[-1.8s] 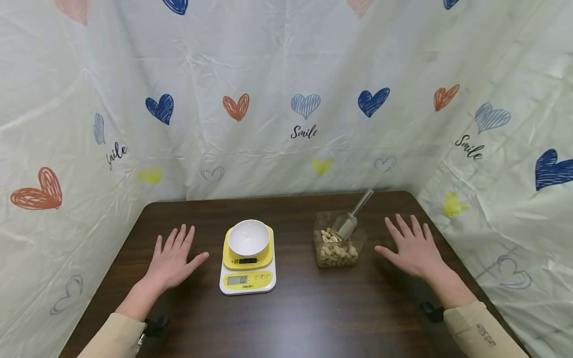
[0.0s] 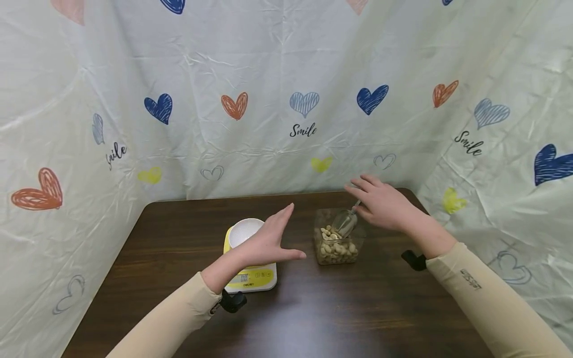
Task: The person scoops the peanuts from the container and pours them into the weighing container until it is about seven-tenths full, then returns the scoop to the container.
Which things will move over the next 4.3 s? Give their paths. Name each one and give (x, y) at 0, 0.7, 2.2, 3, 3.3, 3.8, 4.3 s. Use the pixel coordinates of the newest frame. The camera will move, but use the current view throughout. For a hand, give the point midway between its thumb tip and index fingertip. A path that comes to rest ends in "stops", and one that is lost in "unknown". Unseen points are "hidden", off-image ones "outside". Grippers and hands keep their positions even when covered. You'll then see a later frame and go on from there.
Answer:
left hand: (306, 229) (328, 224) (335, 225) stops
right hand: (357, 199) (361, 212) (362, 216) (357, 220) (358, 220) (354, 225) (358, 219)

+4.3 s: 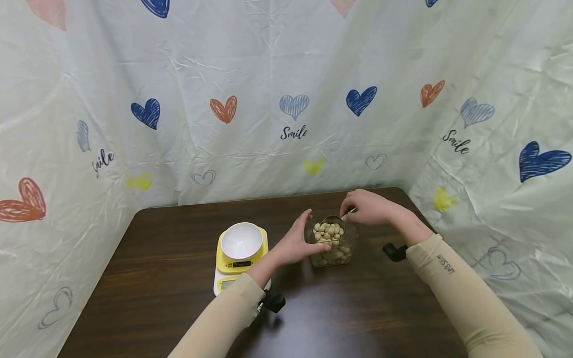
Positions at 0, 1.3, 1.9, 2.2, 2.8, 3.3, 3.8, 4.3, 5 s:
metal scoop: (334, 225) (335, 221) (339, 220) (338, 220) (338, 218) (340, 215) (343, 215) (344, 215) (334, 210)
left hand: (327, 226) (328, 226) (327, 226) (327, 226) (327, 226) (327, 226) (327, 226) (326, 226) (290, 225)
right hand: (350, 220) (354, 215) (358, 213) (358, 212) (358, 209) (361, 206) (363, 206) (366, 208) (360, 206)

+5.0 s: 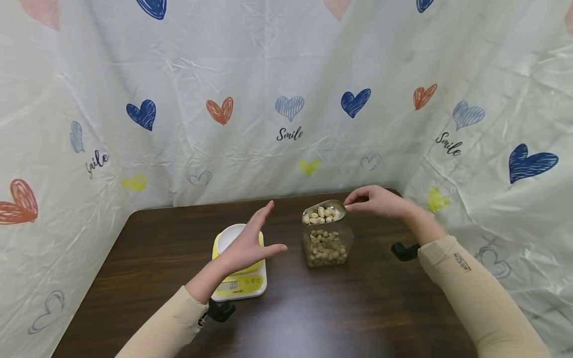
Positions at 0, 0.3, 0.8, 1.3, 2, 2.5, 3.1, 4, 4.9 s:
metal scoop: (329, 211) (316, 210) (289, 212) (268, 221) (263, 225) (265, 222) (271, 217) (325, 204) (334, 218)
left hand: (285, 225) (249, 224) (229, 235) (231, 242) (235, 244) (234, 244) (234, 243) (253, 229) (311, 232)
right hand: (355, 207) (343, 207) (316, 212) (295, 219) (286, 222) (287, 218) (295, 213) (350, 200) (356, 212)

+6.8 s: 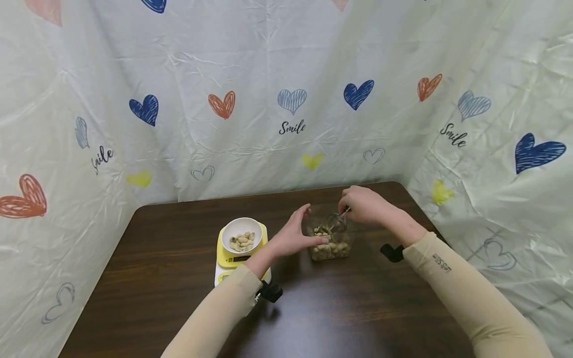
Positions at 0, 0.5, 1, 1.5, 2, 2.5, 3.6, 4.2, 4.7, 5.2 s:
right hand: (352, 217) (346, 219) (344, 220) (351, 212) (354, 211) (355, 212) (354, 206) (357, 205) stops

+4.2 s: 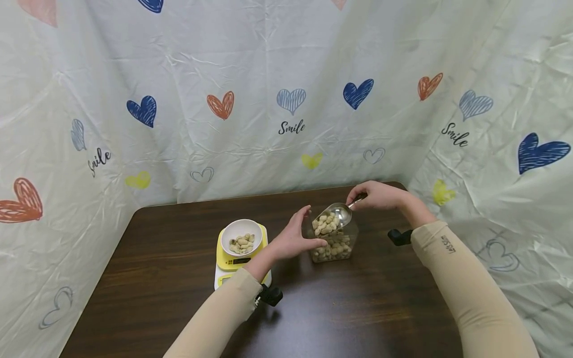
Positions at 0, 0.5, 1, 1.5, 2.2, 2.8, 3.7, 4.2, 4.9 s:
metal scoop: (337, 215) (337, 217) (338, 216) (339, 207) (333, 207) (315, 209) (281, 215) (268, 219) (262, 218)
left hand: (326, 223) (326, 223) (326, 223) (325, 223) (284, 221) (243, 225) (239, 240) stops
right hand: (358, 206) (358, 209) (360, 208) (362, 201) (358, 203) (341, 206) (306, 210) (292, 213) (283, 211)

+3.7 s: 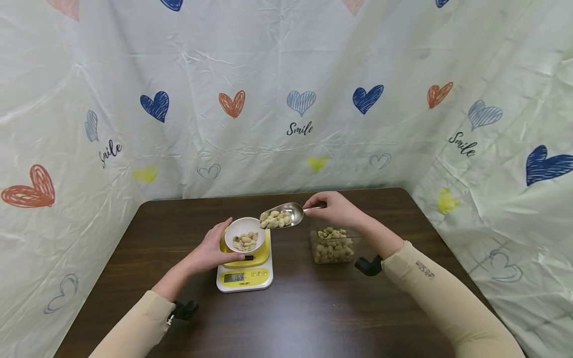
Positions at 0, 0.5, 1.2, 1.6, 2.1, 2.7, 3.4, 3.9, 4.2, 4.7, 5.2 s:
metal scoop: (287, 215) (275, 218) (268, 217) (271, 214) (280, 210) (315, 202) (343, 201) (349, 209) (347, 212) (344, 214) (343, 216)
left hand: (244, 237) (244, 237) (246, 237) (246, 237) (245, 237) (244, 224) unknown
right hand: (313, 211) (298, 213) (290, 211) (293, 209) (302, 204) (339, 198) (367, 195) (373, 204) (371, 205) (366, 207) (363, 210)

